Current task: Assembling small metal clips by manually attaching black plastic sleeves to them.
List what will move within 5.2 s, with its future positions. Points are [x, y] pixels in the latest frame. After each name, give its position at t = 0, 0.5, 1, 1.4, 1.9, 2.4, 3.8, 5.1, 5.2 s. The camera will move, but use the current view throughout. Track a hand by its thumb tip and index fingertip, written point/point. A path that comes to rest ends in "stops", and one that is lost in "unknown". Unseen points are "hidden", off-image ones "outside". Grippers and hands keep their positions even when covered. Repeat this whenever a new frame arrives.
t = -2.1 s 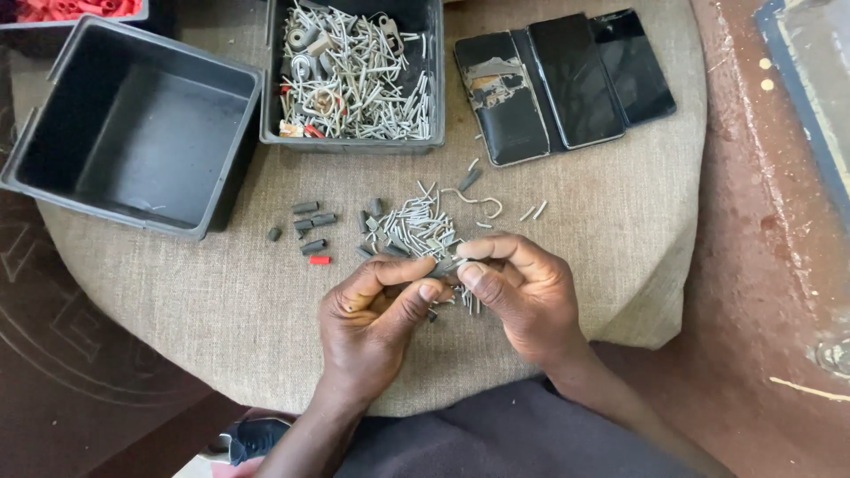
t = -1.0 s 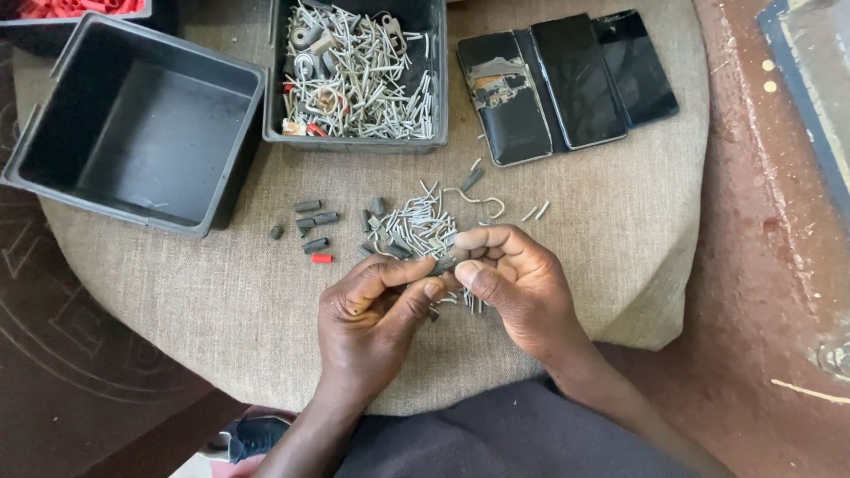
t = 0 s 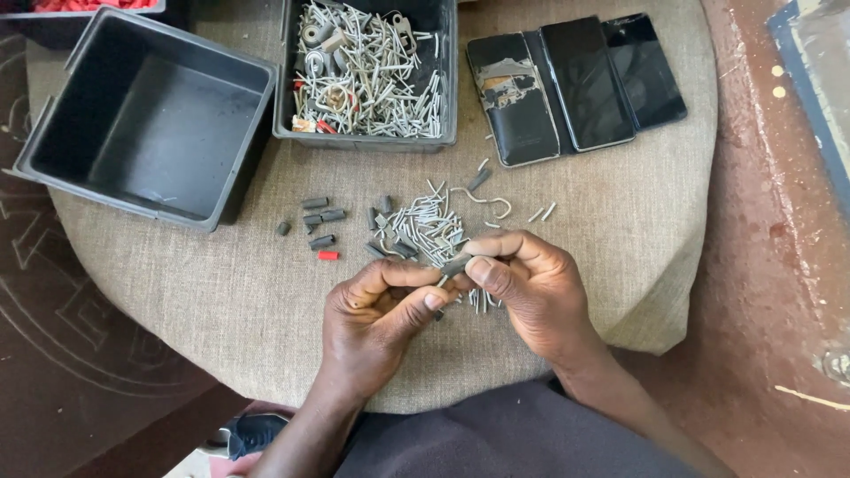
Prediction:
dark grey plastic sleeve: [456, 266] [456, 269] [451, 262] [442, 271] [447, 274] [446, 259] [444, 254] [452, 272] [452, 283]
left hand: [442, 301]/[438, 279] [445, 290]/[443, 272] [431, 271]/[434, 268] [423, 261]/[425, 252] [441, 267]/[440, 256] [444, 270]/[440, 242] [422, 258]/[434, 238] [431, 283]/[429, 268] [433, 293]/[430, 274]
right hand: [476, 268]/[469, 253] [476, 272]/[469, 254] [465, 268]/[464, 252] [463, 279]/[450, 263] [465, 292]/[458, 251] [473, 262]/[468, 248] [468, 257]/[471, 253] [479, 283]/[472, 275] [478, 296]/[472, 283]

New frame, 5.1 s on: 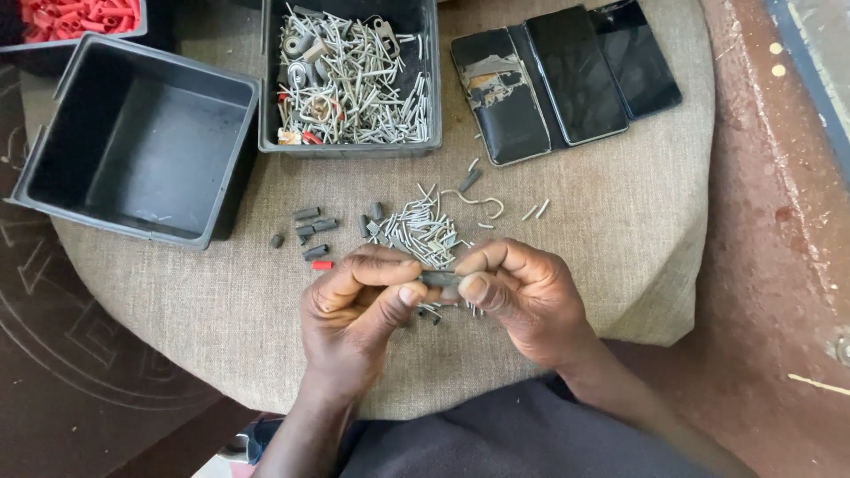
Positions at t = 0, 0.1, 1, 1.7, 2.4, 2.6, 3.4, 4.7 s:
dark grey plastic sleeve: [440, 279] [439, 289] [443, 284] [456, 192] [456, 215] [458, 229] [442, 190] [412, 199]
left hand: [417, 292]/[413, 276] [419, 301]/[415, 283] [423, 296]/[422, 280] [454, 217]/[447, 188] [454, 235]/[444, 226] [457, 251]/[448, 230] [442, 214]/[428, 200] [414, 209]/[411, 184]
right hand: [468, 288]/[462, 279] [467, 301]/[463, 288] [467, 278]/[450, 292] [473, 178]/[454, 179] [472, 213]/[449, 205] [474, 221]/[451, 211] [463, 184]/[449, 168] [396, 65]/[387, 41]

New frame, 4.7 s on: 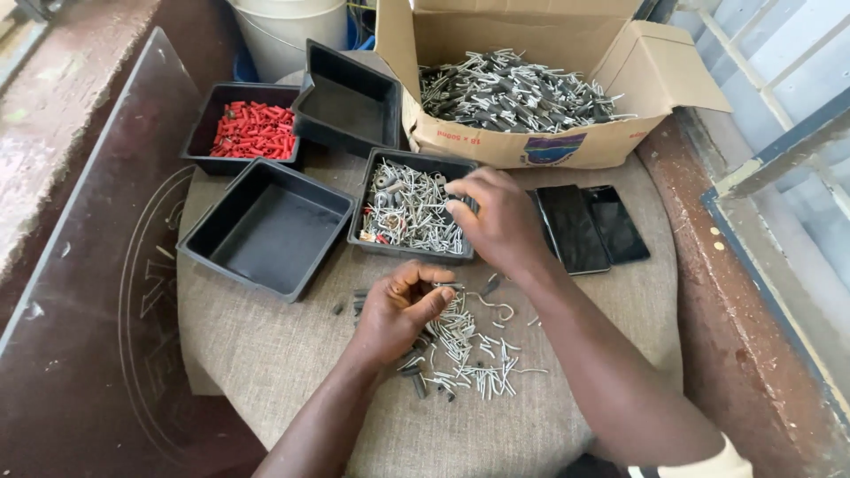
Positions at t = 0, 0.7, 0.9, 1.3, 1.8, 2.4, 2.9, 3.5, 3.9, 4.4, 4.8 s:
dark grey plastic sleeve: [449, 288] [439, 271] [437, 270] [443, 282] [462, 294] [470, 302] [472, 311] [470, 308] [469, 306] [468, 298] [465, 299]
short metal pin: hidden [473, 232] [479, 309] [482, 325] hidden hidden hidden hidden hidden hidden hidden
left hand: [450, 295]/[449, 278] [430, 275]/[444, 264] [427, 273]/[445, 265] [437, 283]/[448, 272] [458, 305]/[461, 284] [471, 314]/[468, 292] [481, 319]/[482, 297] [481, 317]/[483, 296] [482, 315]/[481, 294] [467, 311]/[468, 291] [468, 308]/[459, 301]
right hand: [452, 203]/[448, 190] [489, 251]/[467, 231] [492, 323]/[482, 317] [487, 340]/[486, 329] [473, 305]/[475, 290] [469, 304]/[474, 299] [468, 312]/[471, 308] [466, 314]/[474, 313] [468, 314]/[474, 313] [478, 316]/[479, 298] [474, 313]/[474, 301]

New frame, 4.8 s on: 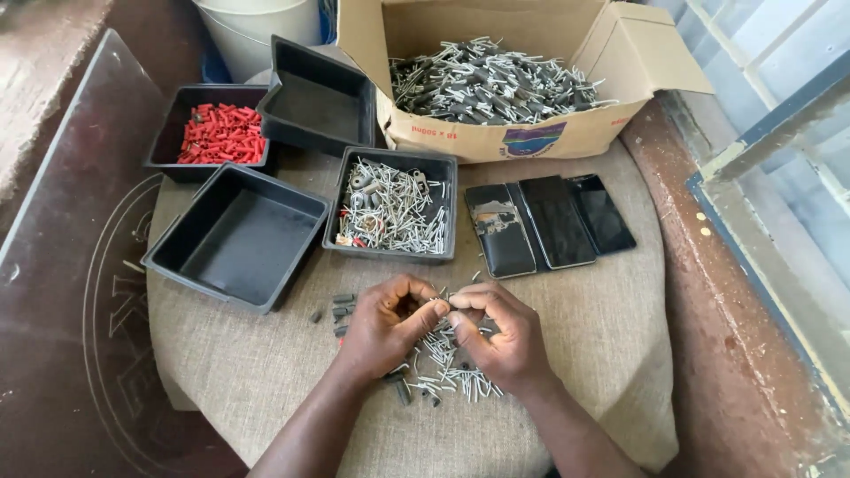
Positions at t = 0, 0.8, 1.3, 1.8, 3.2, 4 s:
metal clip with black sleeve: hidden [485, 91] [518, 318] [516, 318] [520, 319] [511, 334]
left hand: [447, 310]/[438, 302] [440, 302]/[436, 291] [372, 290]/[386, 285] [369, 323]/[380, 310] [405, 332]/[410, 312] [395, 319]/[402, 298]
right hand: [453, 314]/[452, 303] [479, 86]/[474, 88] [482, 309]/[478, 300] [482, 297]/[481, 288] [496, 315]/[493, 305] [494, 334]/[487, 326]

